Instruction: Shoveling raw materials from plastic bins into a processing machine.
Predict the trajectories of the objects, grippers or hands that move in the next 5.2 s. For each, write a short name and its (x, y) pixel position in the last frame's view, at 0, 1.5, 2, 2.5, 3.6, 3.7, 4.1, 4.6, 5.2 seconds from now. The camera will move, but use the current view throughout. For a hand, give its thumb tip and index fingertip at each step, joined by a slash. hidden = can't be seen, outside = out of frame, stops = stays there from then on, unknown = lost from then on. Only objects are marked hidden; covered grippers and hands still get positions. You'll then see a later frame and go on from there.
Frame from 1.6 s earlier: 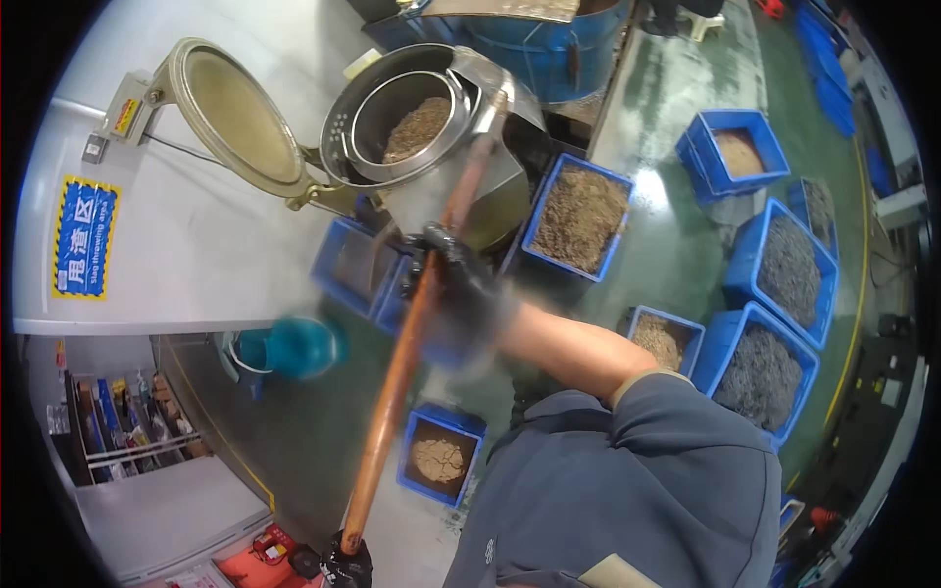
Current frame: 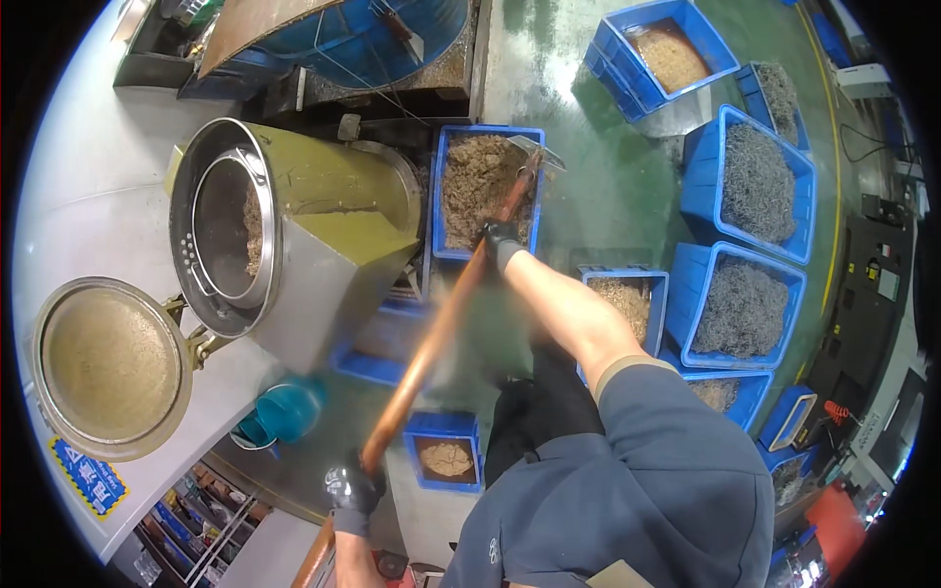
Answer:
wooden-handled metal shovel: (441, 326) (513, 124) (428, 274) (377, 370) (411, 297) (393, 318) (415, 499) (454, 408) (492, 323)
right hand: (485, 220)/(479, 231) (486, 133)/(488, 139) (455, 293)/(451, 279) (435, 345)/(443, 312) (404, 344)/(416, 313) (406, 357)/(407, 334) (434, 430)/(423, 426) (473, 377)/(463, 363) (486, 282)/(484, 285)

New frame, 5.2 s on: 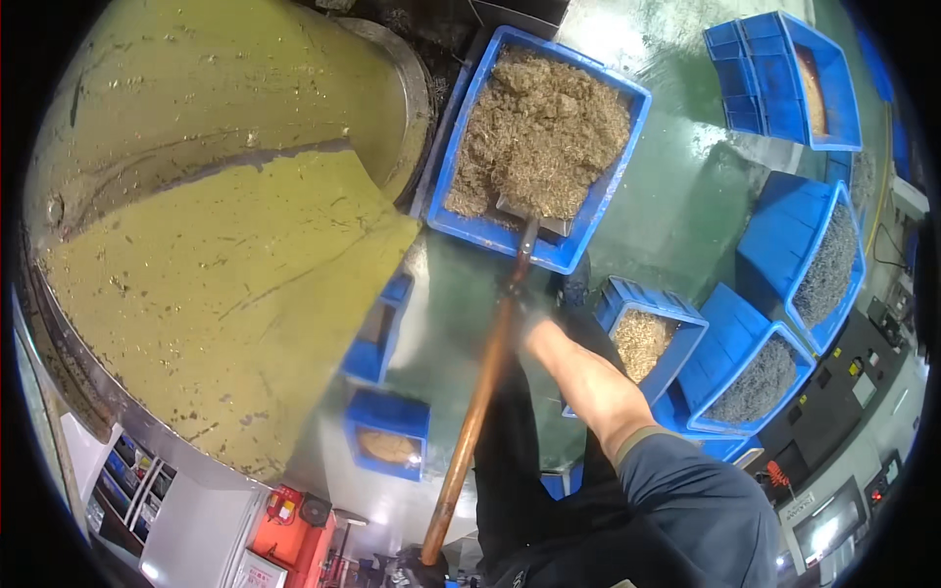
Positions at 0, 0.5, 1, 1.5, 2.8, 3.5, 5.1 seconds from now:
wooden-handled metal shovel: (496, 353) (500, 364) (494, 373) (499, 393) outside outside outside
left hand: (428, 559)/(427, 560) (428, 554)/(424, 554) (433, 560)/(430, 561) (428, 567)/(433, 570) outside outside outside
right hand: (496, 282)/(493, 287) (501, 300)/(493, 309) (501, 313)/(503, 317) (503, 338)/(505, 343) (434, 496)/(443, 508) (207, 542)/(231, 569) unknown

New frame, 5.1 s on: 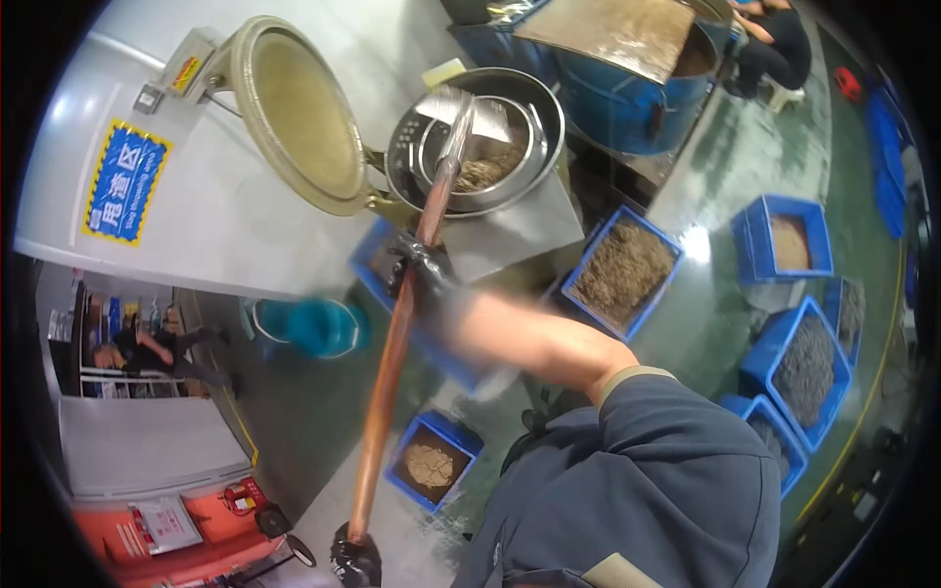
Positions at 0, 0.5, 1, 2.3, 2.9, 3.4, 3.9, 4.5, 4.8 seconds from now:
wooden-handled metal shovel: (406, 301) (505, 395) (570, 259) (682, 219) (531, 282) (637, 229) (527, 315) (497, 359) (490, 416)
left hand: (368, 532)/(355, 526) (393, 472)/(387, 467) (568, 232)/(561, 232) (732, 169)/(727, 156) (581, 304)/(583, 284) (698, 142)/(700, 109) (529, 355)/(533, 310) (422, 396)/(424, 375) (417, 473)/(418, 462)
right hand: (404, 244)/(409, 254) (552, 334)/(547, 340) (597, 296)/(602, 279) (693, 202)/(690, 195) (555, 309)/(570, 289) (597, 245)/(603, 227) (538, 320)/(534, 305) (512, 345)/(511, 328) (488, 399)/(485, 392)

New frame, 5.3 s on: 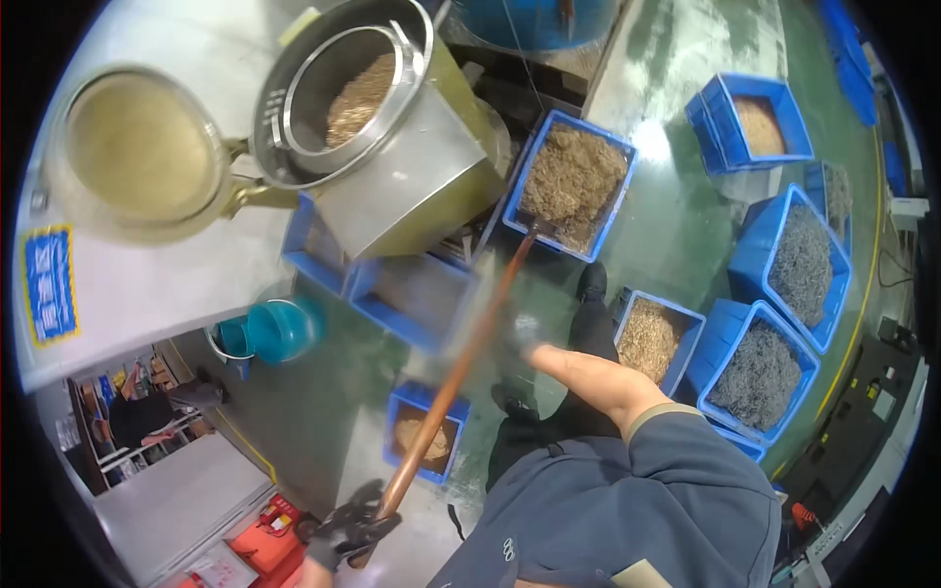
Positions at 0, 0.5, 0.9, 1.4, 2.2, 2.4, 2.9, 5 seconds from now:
wooden-handled metal shovel: (470, 350) (518, 303) (539, 307) (544, 316) (543, 323) (533, 329) (472, 365) (311, 287)
left hand: (394, 523)/(375, 489) (452, 482)/(448, 488) (441, 483)/(458, 487) (456, 503)/(440, 492) (426, 520)/(421, 516) (415, 522)/(409, 519) (322, 531)/(318, 529) (346, 541)/(361, 544)
right hand: (508, 328)/(503, 312) (523, 249)/(521, 255) (540, 263)/(539, 263) (549, 270)/(547, 270) (542, 285)/(544, 287) (541, 281)/(540, 283) (516, 281)/(516, 286) (289, 219)/(298, 229)

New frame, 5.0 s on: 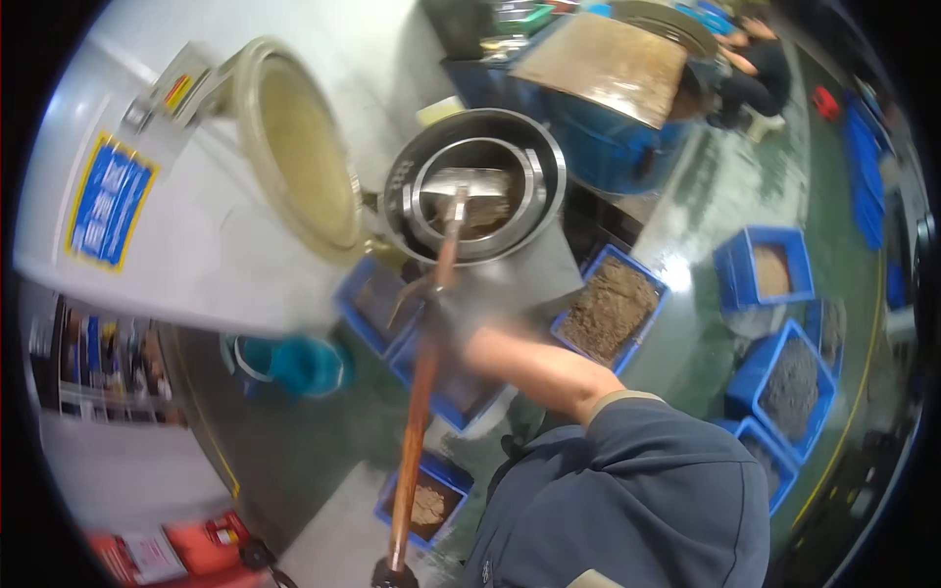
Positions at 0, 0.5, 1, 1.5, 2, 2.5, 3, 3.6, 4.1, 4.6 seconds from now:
wooden-handled metal shovel: (428, 353) (495, 343) (513, 408) (559, 303) (693, 266) (660, 339) (561, 418) (525, 464) (519, 473) (569, 414)
left hand: (384, 571)/(397, 575) (375, 490)/(377, 487) (377, 493)/(373, 485) (572, 251)/(565, 248) (711, 232)/(707, 229) (652, 306)/(652, 304) (520, 510)/(539, 500) (449, 553)/(448, 553) (458, 547)/(451, 533) (489, 532)/(478, 533)
right hand: (417, 293)/(423, 304) (482, 348)/(466, 348) (534, 367)/(533, 369) (581, 329)/(565, 338) (664, 267)/(662, 263) (619, 345)/(626, 335) (575, 389)/(577, 374) (540, 430)/(537, 426) (549, 440)/(551, 431) (586, 391)/(590, 392)

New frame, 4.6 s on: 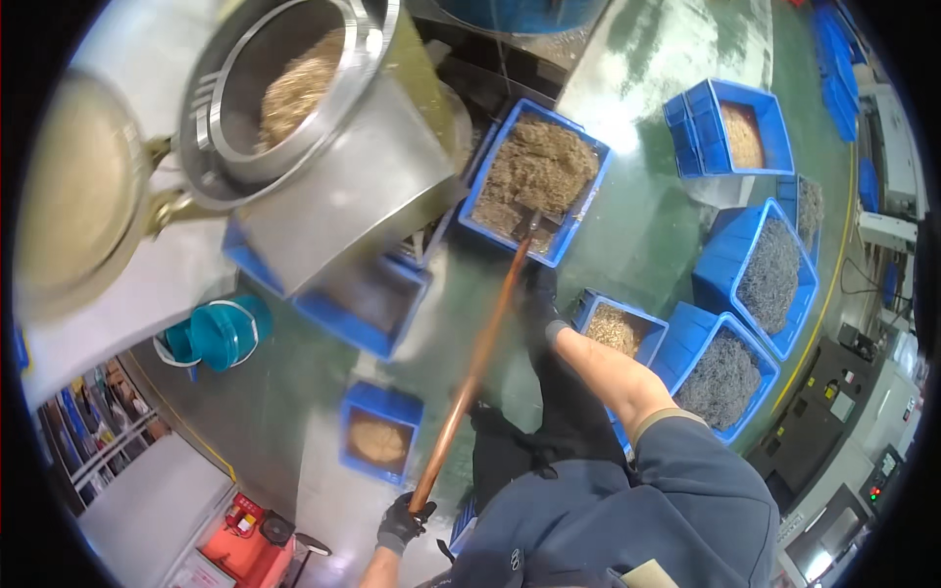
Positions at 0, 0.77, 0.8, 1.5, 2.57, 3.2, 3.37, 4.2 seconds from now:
wooden-handled metal shovel: (490, 338) (507, 308) (506, 309) (498, 334) (447, 399) (364, 446) (339, 434) (251, 386)
left hand: (427, 506)/(418, 503) (465, 465)/(460, 472) (458, 472)/(457, 481) (432, 519)/(438, 523) (362, 568)/(358, 563) outside/(264, 587) outside outside
right hand: (508, 301)/(515, 300) (511, 263)/(512, 266) (509, 267)/(509, 271) (494, 293)/(496, 298) (473, 309)/(476, 317) (444, 276)/(446, 294) (412, 250)/(415, 269) (218, 209)/(222, 223)

